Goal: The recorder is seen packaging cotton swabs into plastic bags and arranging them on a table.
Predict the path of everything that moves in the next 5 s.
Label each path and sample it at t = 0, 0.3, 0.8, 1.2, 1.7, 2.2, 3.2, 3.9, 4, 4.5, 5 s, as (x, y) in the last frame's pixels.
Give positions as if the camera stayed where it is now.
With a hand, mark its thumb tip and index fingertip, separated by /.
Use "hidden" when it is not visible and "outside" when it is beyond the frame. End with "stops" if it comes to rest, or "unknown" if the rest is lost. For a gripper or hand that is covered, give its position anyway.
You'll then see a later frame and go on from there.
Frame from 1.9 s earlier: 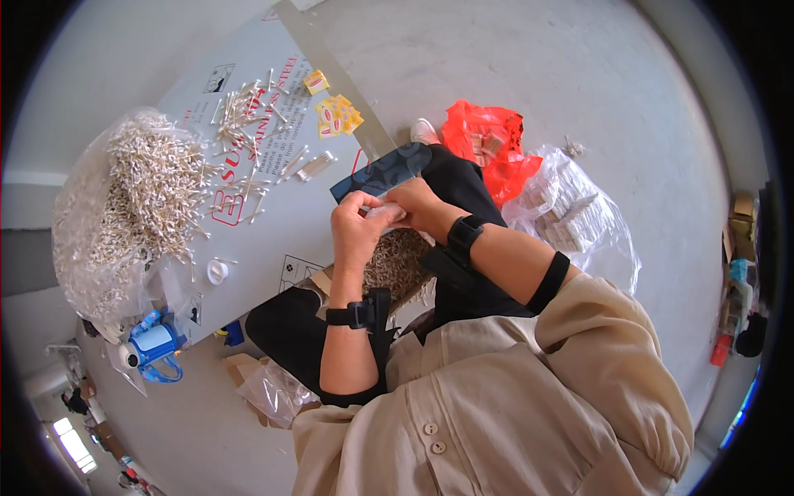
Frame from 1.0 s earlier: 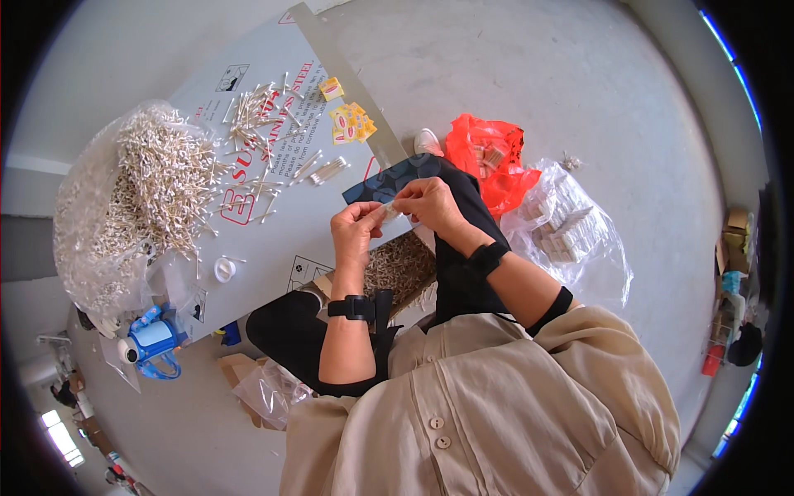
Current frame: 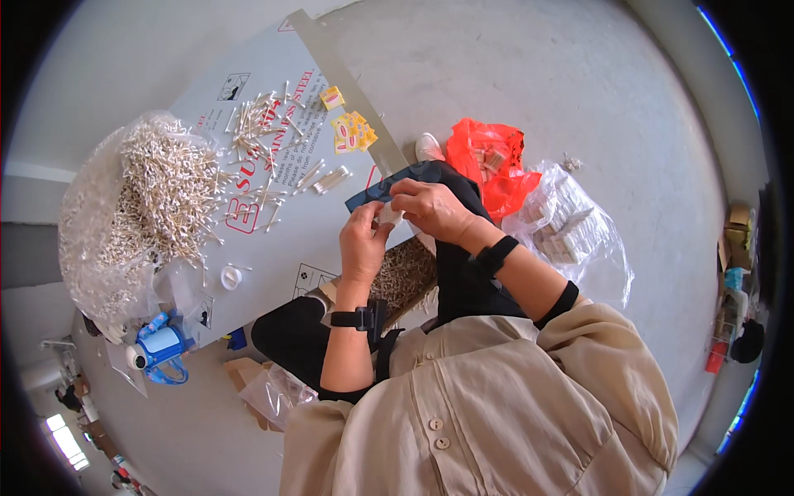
left hand: (393, 226)/(385, 211) (381, 223)/(379, 220) (374, 218)/(371, 217) (376, 213)/(377, 212) (389, 212)/(384, 214) (382, 220)/(373, 226) (378, 236)/(375, 229) (382, 237)/(380, 222) (387, 235)/(382, 218) (395, 231)/(387, 215) (395, 229)/(388, 216)
right hand: (407, 215)/(403, 209) (404, 213)/(403, 211) (404, 216)/(400, 208) (398, 226)/(400, 217) (393, 214)/(398, 212) (395, 218)/(404, 214) (399, 217)/(402, 211) (401, 224)/(405, 221) (402, 223)/(406, 220) (400, 227)/(407, 222) (400, 228)/(399, 225)

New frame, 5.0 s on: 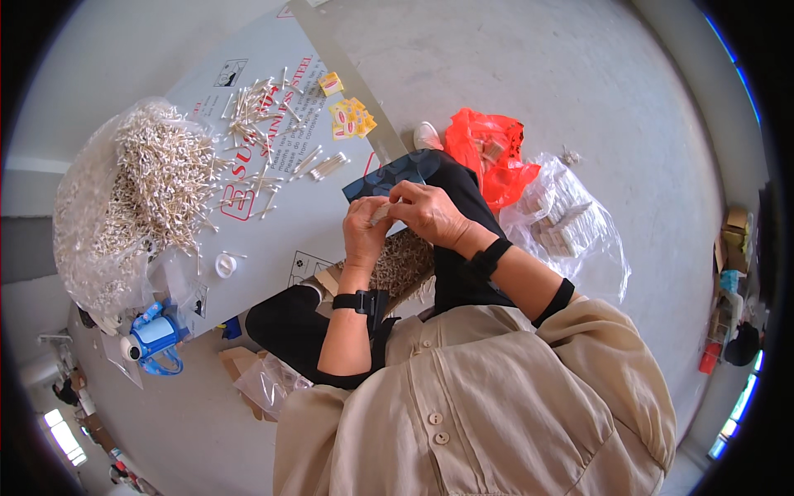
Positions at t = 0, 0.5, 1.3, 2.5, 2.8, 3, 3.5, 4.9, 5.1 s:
left hand: (394, 216)/(387, 203) (382, 213)/(378, 213) (383, 213)/(378, 214) (378, 209)/(377, 211) (374, 209)/(371, 209) (370, 216)/(369, 214) (370, 211)/(368, 215) (365, 211)/(364, 210) (366, 211)/(362, 211)

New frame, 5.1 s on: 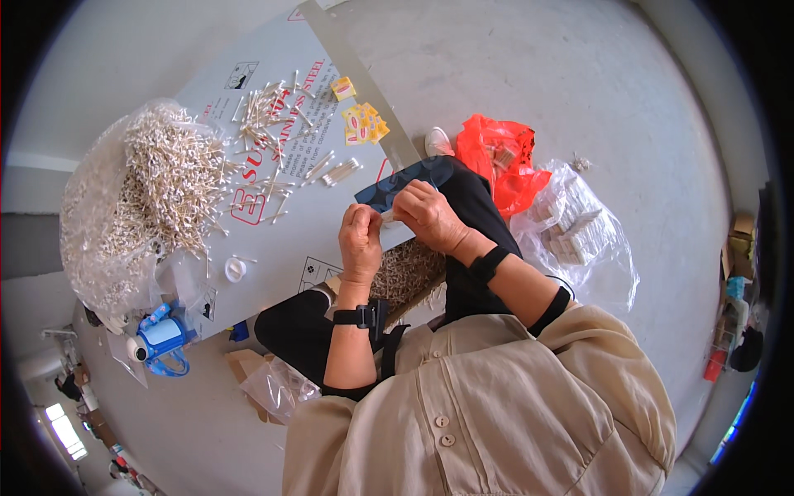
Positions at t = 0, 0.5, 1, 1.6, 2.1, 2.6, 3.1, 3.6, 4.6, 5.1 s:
small clear packet of cotton swabs: (388, 217) (388, 218) (388, 216) (395, 213) (403, 211) (390, 215) (386, 216) (387, 215) (395, 215) (383, 217)
left hand: (378, 218)/(374, 218) (378, 217)/(374, 219) (393, 217)/(388, 205) (405, 212)/(403, 206) (401, 209)/(398, 208) (378, 218)/(378, 217) (372, 220)/(372, 221) (371, 221)/(366, 222) (383, 216)/(381, 217) (370, 230)/(362, 221)
right hand: (397, 218)/(401, 211) (395, 218)/(395, 208) (406, 213)/(406, 205) (412, 213)/(412, 206) (411, 210)/(412, 205) (402, 215)/(402, 207) stops

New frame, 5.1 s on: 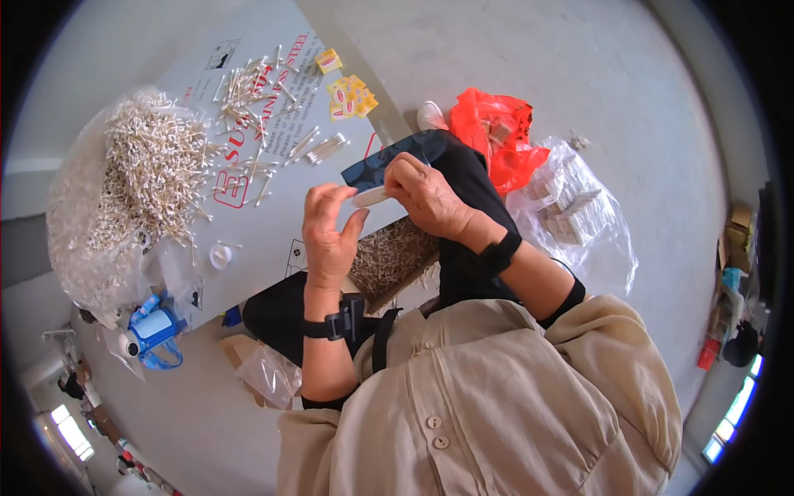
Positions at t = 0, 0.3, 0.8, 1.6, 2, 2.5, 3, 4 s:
small clear packet of cotton swabs: (371, 197) (371, 224) (401, 318) (400, 305) (402, 322) (402, 321) (402, 314) (403, 300)
left hand: (357, 211)/(348, 201) (361, 224)/(355, 227) (377, 317)/(366, 326) (420, 375)/(355, 334) (434, 330)/(405, 303) (451, 329)/(420, 305) (446, 315)/(423, 293) (434, 317)/(412, 286)
right hand: (393, 193)/(398, 186) (387, 217)/(393, 214) (442, 282)/(441, 282) (412, 317)/(390, 306) (413, 323)/(394, 305) (409, 315)/(391, 296) (409, 303)/(389, 287) (407, 293)/(389, 267)

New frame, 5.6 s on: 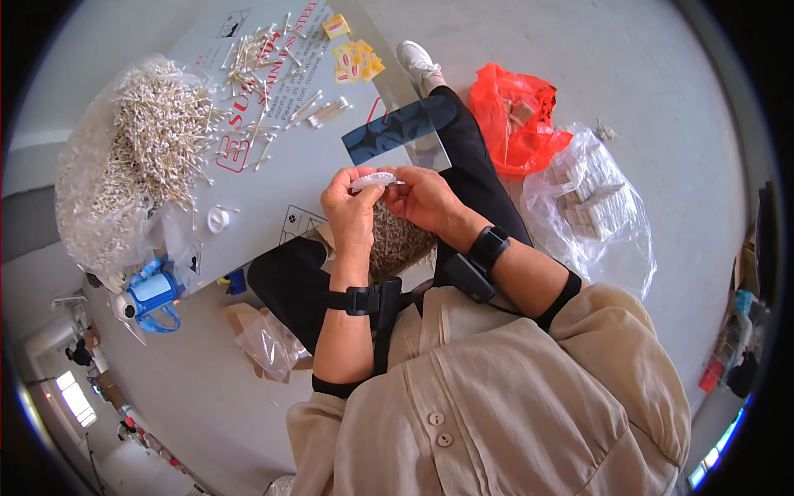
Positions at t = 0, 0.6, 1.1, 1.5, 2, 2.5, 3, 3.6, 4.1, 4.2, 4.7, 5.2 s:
small clear packet of cotton swabs: (375, 182) (374, 185) (376, 186) (378, 183) (380, 180) (377, 181) (379, 184) (369, 217) (368, 235) (376, 234) (381, 239) (374, 238)
left hand: (380, 182)/(371, 172) (375, 176)/(373, 173) (376, 181)/(377, 176) (364, 182)/(368, 174) (365, 187)/(370, 173) (363, 182)/(369, 172) (372, 185)/(373, 175) (399, 220)/(371, 191) (405, 228)/(380, 207) (406, 226)/(381, 205) (399, 224)/(382, 207) (394, 221)/(375, 204)
right hand: (392, 171)/(375, 171) (392, 171)/(377, 171) (384, 177)/(378, 177) (385, 174)/(380, 180) (387, 179)/(380, 176) (383, 170)/(378, 172) (384, 175)/(378, 175) (387, 225)/(374, 204) (412, 234)/(387, 196) (408, 237)/(389, 206) (401, 229)/(396, 215) (401, 238)/(393, 213)

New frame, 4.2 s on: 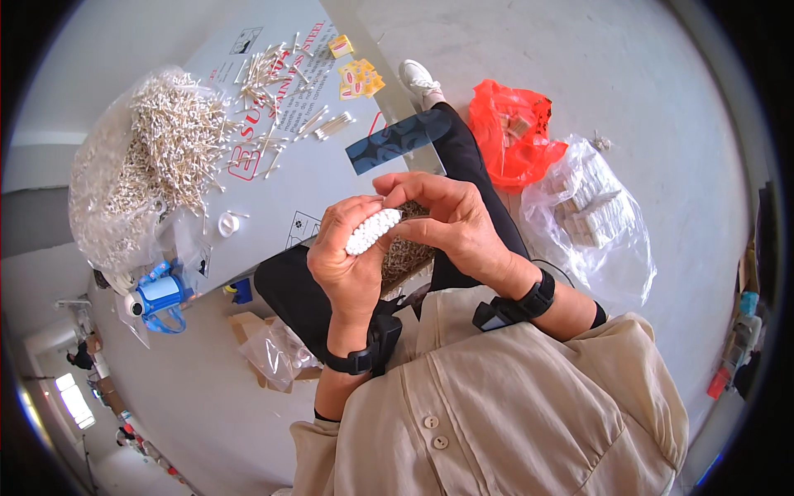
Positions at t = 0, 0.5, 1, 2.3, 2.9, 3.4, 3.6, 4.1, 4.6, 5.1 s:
left hand: (401, 225)/(378, 205) (395, 223)/(379, 206) (391, 221)/(373, 203) (392, 222)/(382, 208) (387, 219)/(371, 206) (386, 219)/(373, 203) (394, 218)/(376, 203) (386, 220)/(373, 203) (402, 218)/(379, 196) (425, 235)/(405, 208)
right hand: (402, 233)/(385, 205) (396, 225)/(391, 212) (395, 233)/(388, 210) (397, 237)/(379, 214) (386, 236)/(376, 214) (386, 232)/(379, 218) (388, 230)/(381, 218) (386, 236)/(378, 214) (398, 231)/(384, 197) (390, 231)/(381, 211)

